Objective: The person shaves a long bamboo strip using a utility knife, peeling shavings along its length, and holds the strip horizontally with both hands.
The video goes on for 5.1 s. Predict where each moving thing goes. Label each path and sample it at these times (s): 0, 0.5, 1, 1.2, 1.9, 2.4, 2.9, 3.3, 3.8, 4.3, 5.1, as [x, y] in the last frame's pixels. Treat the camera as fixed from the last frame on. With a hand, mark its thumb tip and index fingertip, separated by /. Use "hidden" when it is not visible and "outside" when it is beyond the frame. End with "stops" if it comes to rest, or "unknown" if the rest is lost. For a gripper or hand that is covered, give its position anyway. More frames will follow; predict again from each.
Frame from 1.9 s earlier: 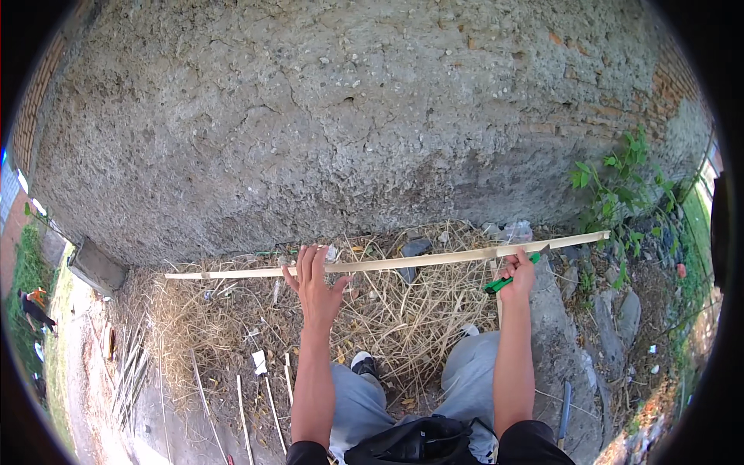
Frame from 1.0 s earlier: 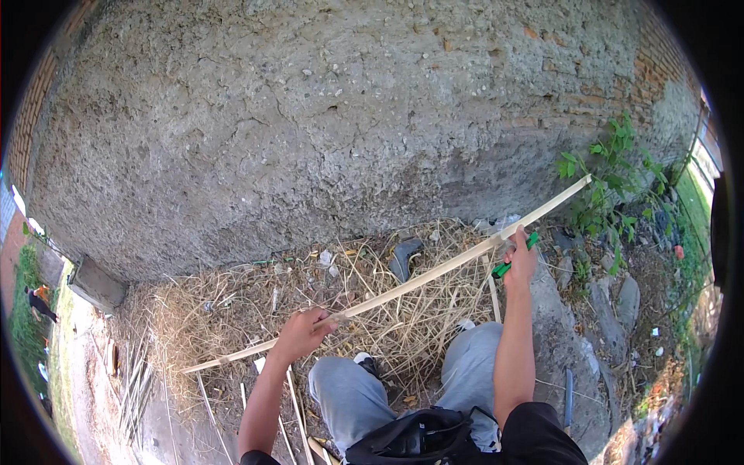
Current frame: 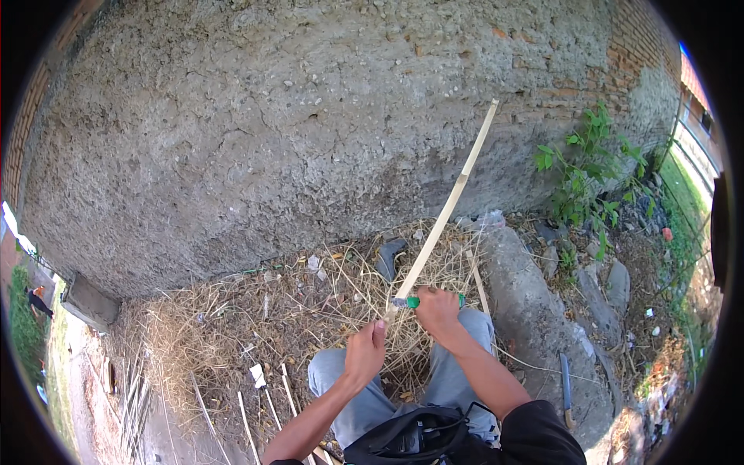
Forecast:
long bamboo strip: [398, 302] [397, 300] [398, 303] [402, 327] [369, 341] [360, 342] [354, 348] [365, 341] [346, 339] [347, 351] [334, 328]
green utility knife: [428, 302] [427, 295] [450, 257] [480, 241] [458, 235] [440, 243] [436, 254] [441, 252] [439, 251] [433, 254] [444, 265]
left hand: [381, 323]/[379, 335] [382, 324]/[383, 336] [380, 334]/[381, 349] [377, 353]/[377, 369] [348, 379]/[350, 395] [337, 382]/[341, 399] [329, 387]/[330, 397] [337, 375]/[341, 397] [311, 386]/[312, 398] [318, 392]/[321, 400] [308, 389]/[299, 391]
right hand: [421, 300]/[423, 300] [419, 291]/[423, 292] [441, 259]/[447, 256] [462, 241]/[465, 240] [454, 228]/[454, 230] [430, 245]/[434, 247] [428, 255]/[431, 251] [431, 237]/[438, 241] [421, 235]/[422, 228] [422, 235]/[420, 241] [426, 250]/[425, 257]

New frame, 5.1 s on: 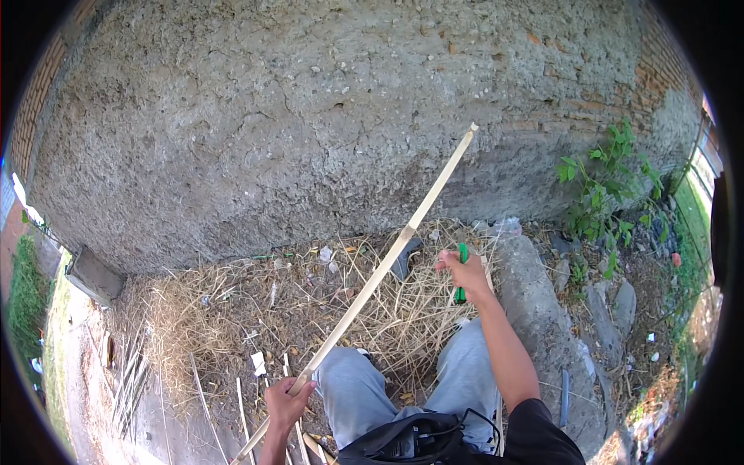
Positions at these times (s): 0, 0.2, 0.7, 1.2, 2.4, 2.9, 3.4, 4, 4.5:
long bamboo strip: [343, 325] [346, 322] [368, 310] [393, 287] [327, 306] [326, 308] [364, 274] [462, 267] [307, 377]
green utility knife: [462, 271] [461, 264] [451, 266] [472, 273] [496, 272] [495, 271] [532, 280] [522, 290] [510, 301]
left hand: [311, 385]/[302, 386] [302, 389]/[294, 390] [278, 394]/[263, 382] [176, 322]/[188, 304] unknown
right hand: [444, 254]/[442, 260] [451, 239]/[442, 245] [439, 245]/[435, 252] [470, 245]/[465, 250] [504, 250]/[498, 250] [506, 249]/[499, 249] [546, 261]/[540, 257] [603, 302]/[595, 297] [538, 270]/[526, 269]

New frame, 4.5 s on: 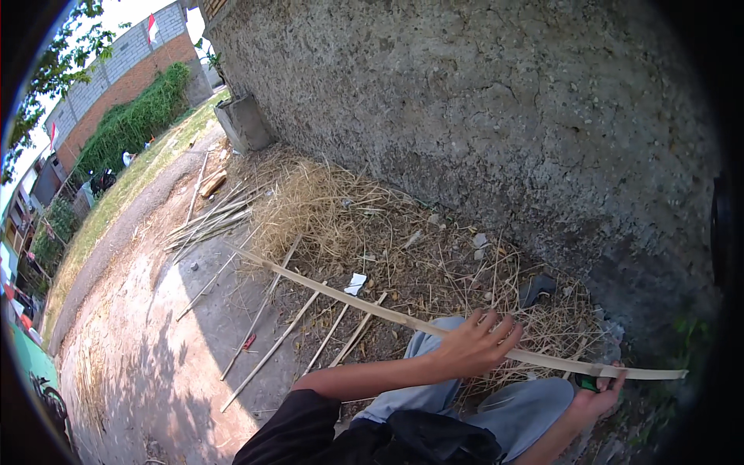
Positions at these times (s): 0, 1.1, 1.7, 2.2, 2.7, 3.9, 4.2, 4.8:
long bamboo strip: [421, 325] [422, 346] [488, 338] [518, 320] [494, 325] [490, 329] [487, 333] [486, 335]
green utility knife: [594, 384] [580, 372] [570, 347] [566, 341] [542, 343] [539, 329] [538, 329] [557, 319]
left hand: [504, 353]/[514, 328] [469, 358]/[463, 349] [454, 351]/[451, 339] [519, 322]/[511, 317] [511, 319]/[498, 330] [505, 316]/[494, 334] [506, 316]/[494, 329] [504, 325]/[491, 336]
right hand: [627, 375]/[622, 367] [600, 349]/[594, 341] [571, 326]/[567, 325] [569, 318]/[565, 318] [536, 331]/[539, 338] [535, 323]/[536, 320] [535, 323]/[536, 322] [557, 315]/[555, 317]

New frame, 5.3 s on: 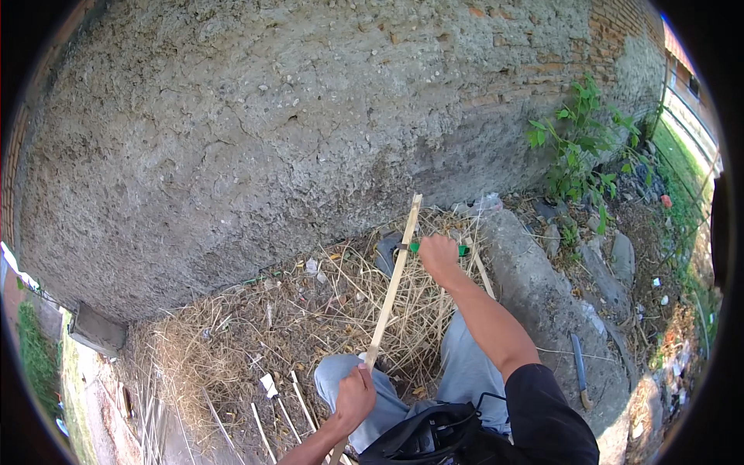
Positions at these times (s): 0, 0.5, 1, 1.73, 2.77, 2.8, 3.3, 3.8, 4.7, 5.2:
long bamboo strip: [365, 372] [351, 392] [323, 375] [370, 355] [342, 411] [334, 411] [328, 365] [366, 348] [347, 412] [329, 369]
green utility knife: [432, 249] [441, 248] [444, 256] [414, 275] [480, 245] [486, 246] [415, 286] [402, 304] [482, 230] [421, 281]
left hand: [364, 363]/[363, 376] [344, 404]/[342, 414] [316, 380]/[325, 400] [364, 342]/[372, 361] [319, 445]/[314, 445] [315, 445]/[313, 447] [334, 362]/[336, 385] [374, 334]/[372, 351] [348, 422]/[343, 427] [325, 361]/[335, 376]
right hand: [423, 252]/[424, 253] [438, 248]/[439, 251] [436, 260]/[438, 257] [405, 281]/[407, 284] [470, 246]/[470, 247] [473, 247]/[474, 247] [406, 284]/[409, 280] [397, 301]/[399, 301] [471, 230]/[472, 229] [402, 284]/[411, 287]

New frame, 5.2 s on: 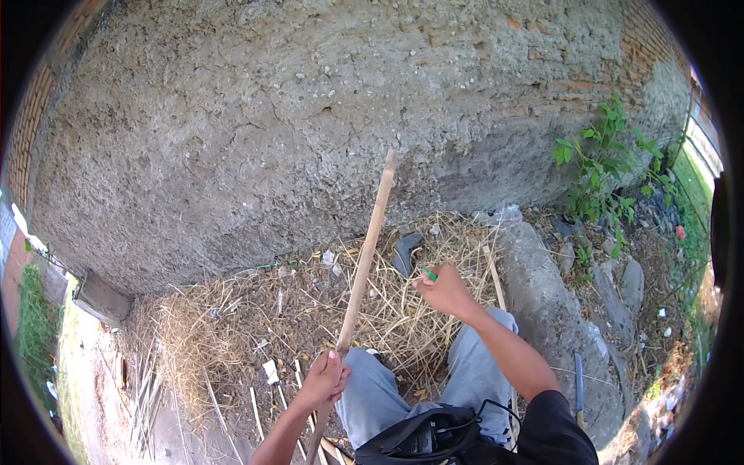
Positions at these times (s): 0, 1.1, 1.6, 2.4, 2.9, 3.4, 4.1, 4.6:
long bamboo strip: [338, 360] [376, 391] [353, 364] [372, 393] [363, 349] [378, 375] [329, 397] [376, 346]
green utility knife: [439, 282] [476, 252] [431, 300] [485, 255] [416, 318] [449, 257] [473, 245] [416, 306]
left hand: [336, 352]/[343, 369] [366, 384]/[370, 405] [350, 352]/[352, 378] [379, 392]/[369, 397] [371, 350]/[363, 360] [379, 375]/[370, 381] [338, 399]/[331, 415] [379, 344]/[373, 351]
right hand: [420, 284]/[429, 288] [469, 250]/[469, 253] [425, 297]/[424, 293] [476, 251]/[477, 253] [413, 317]/[411, 314] [439, 256]/[440, 259] [466, 252]/[468, 250] [410, 303]/[413, 304]

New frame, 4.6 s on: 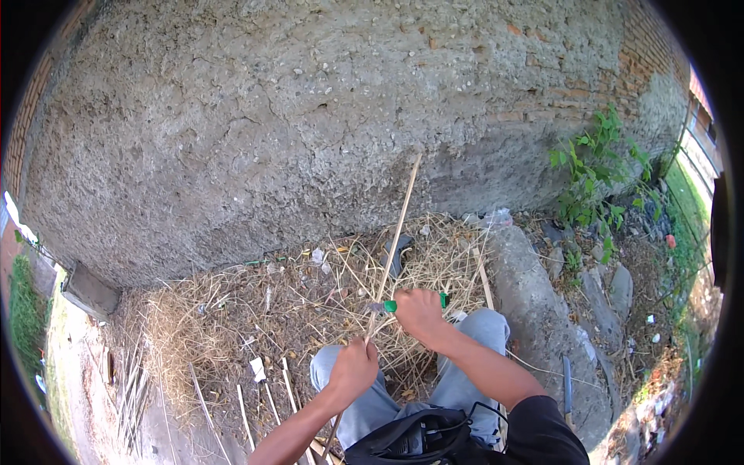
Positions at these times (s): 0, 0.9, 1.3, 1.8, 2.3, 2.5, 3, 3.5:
long bamboo strip: [366, 344] [354, 406] [293, 383] [341, 329] [365, 281] [372, 277] [377, 278] [434, 294]
green utility knife: [407, 305] [464, 232] [462, 256] [441, 267] [487, 262] [505, 262] [520, 267] [604, 343]
left hand: [369, 342]/[363, 350] [350, 410]/[339, 415] [305, 396]/[290, 407] [341, 344]/[318, 349] [372, 293]/[361, 274] [376, 284]/[359, 260] [363, 287]/[355, 279] [325, 289]/[324, 290]
right hand: [401, 302]/[404, 303] [456, 230]/[456, 231] [445, 250]/[455, 256] [421, 247]/[417, 250] [483, 232]/[482, 240] [505, 233]/[503, 242] [528, 234]/[524, 245] [625, 317]/[618, 325]

